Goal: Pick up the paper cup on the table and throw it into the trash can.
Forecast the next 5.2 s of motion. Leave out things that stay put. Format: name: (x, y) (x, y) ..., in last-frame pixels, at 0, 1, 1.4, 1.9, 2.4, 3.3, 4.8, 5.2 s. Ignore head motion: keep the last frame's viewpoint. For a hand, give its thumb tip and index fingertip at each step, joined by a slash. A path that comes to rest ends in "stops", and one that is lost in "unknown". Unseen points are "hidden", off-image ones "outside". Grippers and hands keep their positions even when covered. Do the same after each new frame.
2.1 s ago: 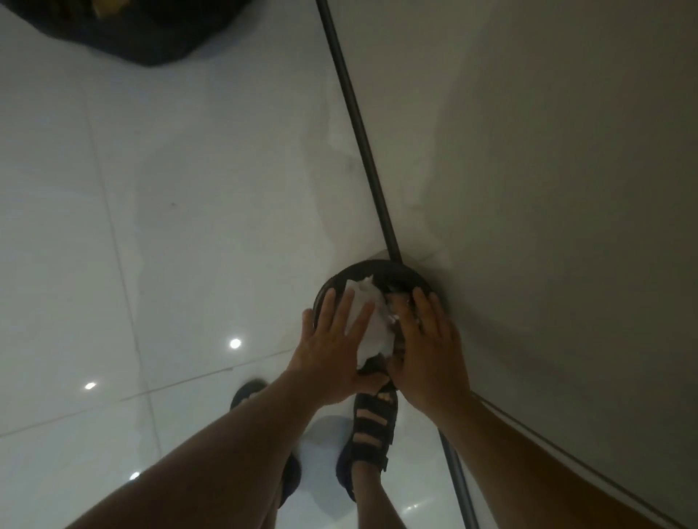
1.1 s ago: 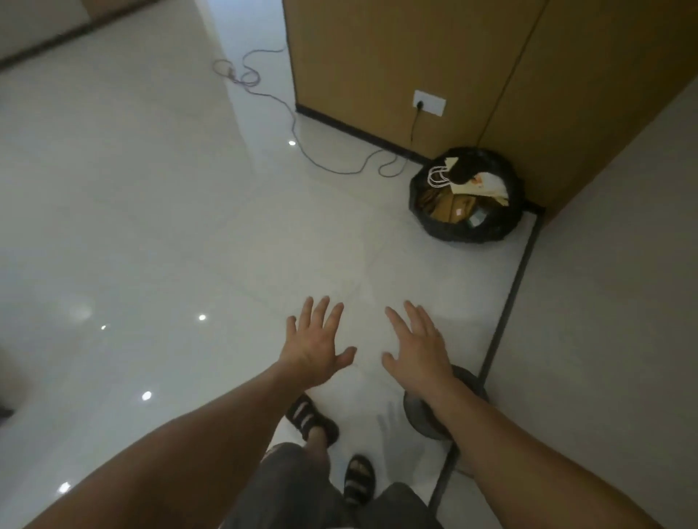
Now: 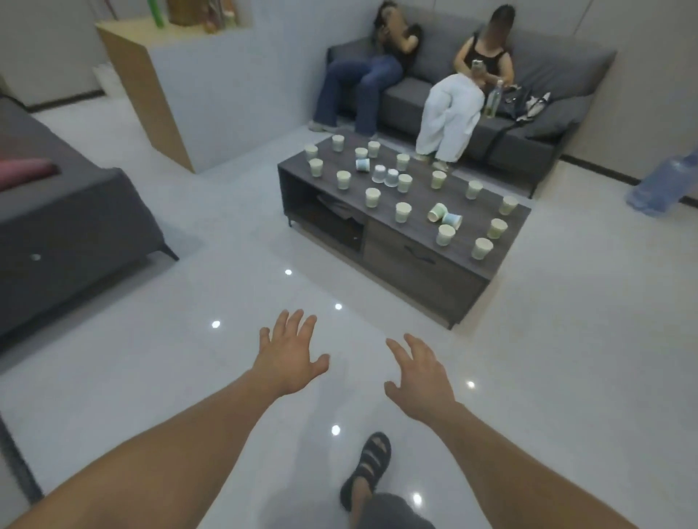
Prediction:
small crumpled white paper: hidden (303, 163) (303, 163) (303, 163) (303, 163) (303, 163) (316, 114) (324, 107)
left hand: (326, 351)/(310, 311) (231, 163)/(215, 151) (223, 113)/(211, 103) (225, 85)/(215, 78) (234, 66)/(231, 61) (282, 69)/(283, 70) (318, 107)/(318, 111) (325, 99)/(328, 103)
right hand: (384, 378)/(391, 336) (261, 175)/(258, 154) (248, 130)/(247, 113) (247, 94)/(245, 81) (252, 77)/(255, 70) (291, 83)/(297, 80) (310, 110)/(319, 111) (318, 100)/(330, 103)

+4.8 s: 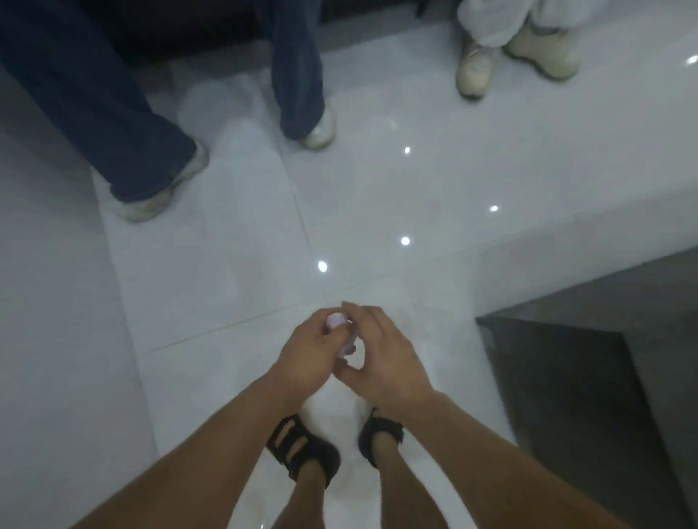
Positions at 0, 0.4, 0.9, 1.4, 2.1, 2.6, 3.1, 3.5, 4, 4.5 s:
small crumpled white paper: (339, 326) (539, 392) outside outside hidden hidden hidden hidden hidden hidden
left hand: (351, 319)/(358, 327) (590, 415)/(579, 386) outside outside unknown
right hand: (328, 360)/(340, 309) (595, 482)/(637, 402) outside outside unknown

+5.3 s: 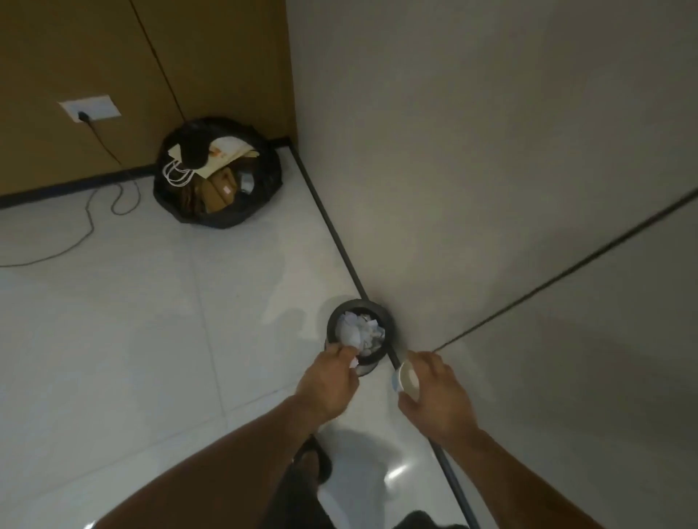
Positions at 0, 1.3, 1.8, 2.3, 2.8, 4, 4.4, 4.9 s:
blue and white paper cup: (407, 378) (374, 329) stops
left hand: (354, 366)/(356, 347) (348, 338)/(332, 318) (272, 403)/(225, 386) outside unknown
right hand: (401, 394)/(409, 350) (359, 343)/(367, 312) (313, 383)/(296, 334) outside unknown

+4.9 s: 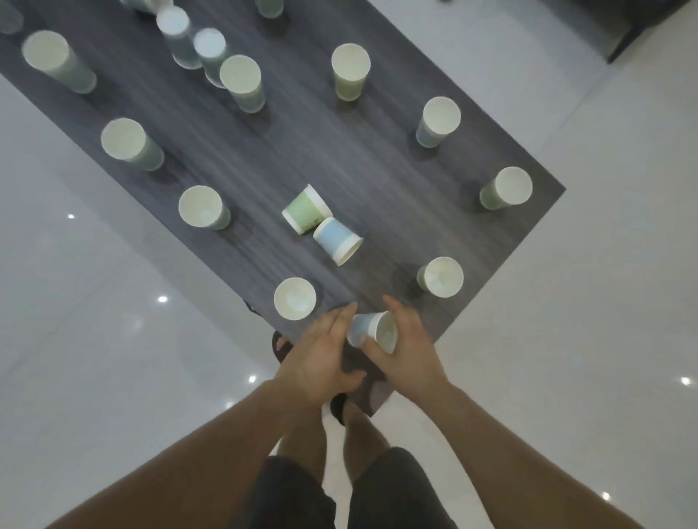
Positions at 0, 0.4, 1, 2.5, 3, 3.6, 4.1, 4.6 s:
blue and white paper cup: (373, 330) (375, 324) (407, 296) outside hidden outside outside outside
green and white paper cup: (441, 277) (441, 277) (466, 316) outside hidden outside outside outside
left hand: (368, 371)/(354, 302) (383, 350)/(372, 287) (410, 334)/(409, 247) unknown
right hand: (361, 336)/(384, 294) (410, 279)/(436, 244) (456, 333)/(475, 284) unknown

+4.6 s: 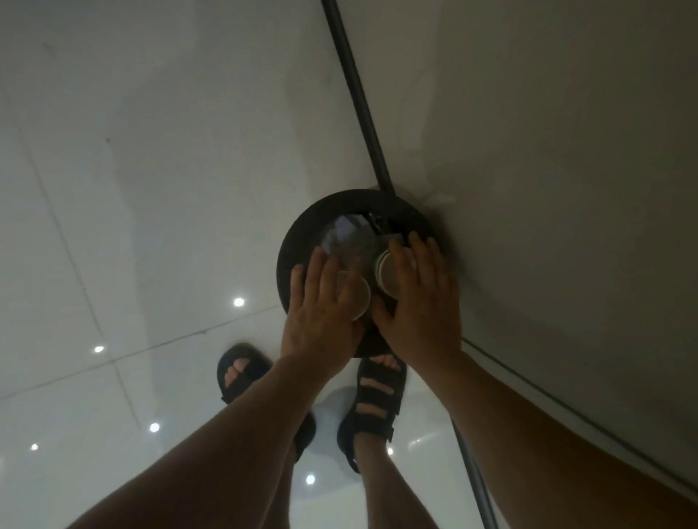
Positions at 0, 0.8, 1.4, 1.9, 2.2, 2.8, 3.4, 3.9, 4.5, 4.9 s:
blue and white paper cup: (354, 294) (361, 320) stops
left hand: (366, 317)/(356, 264) (342, 387)/(272, 258) unknown
right hand: (369, 293)/(398, 242) (350, 369)/(396, 260) unknown

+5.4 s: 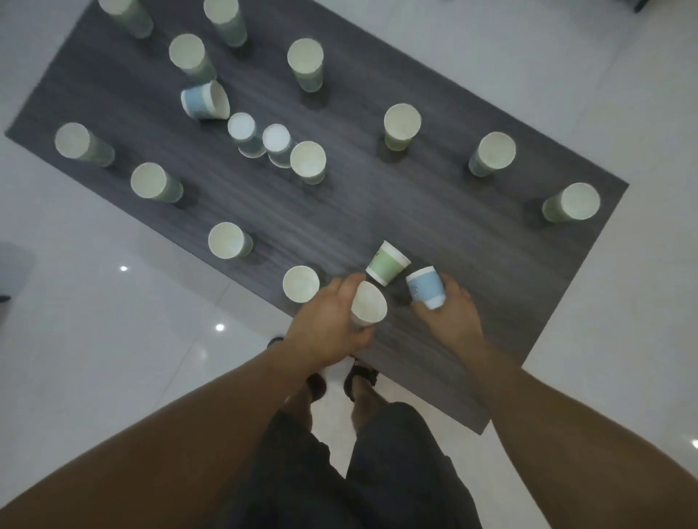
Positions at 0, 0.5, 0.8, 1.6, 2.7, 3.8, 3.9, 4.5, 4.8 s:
blue and white paper cup: (366, 304) (390, 324) (370, 458) outside outside outside outside outside outside
blue and white paper cup: (426, 287) (459, 347) (437, 494) outside outside outside outside outside outside
left hand: (376, 327)/(363, 272) (388, 357)/(408, 273) (356, 486)/(414, 399) outside outside outside outside outside outside
right hand: (415, 302)/(439, 275) (434, 382)/(486, 344) outside outside outside outside outside outside outside

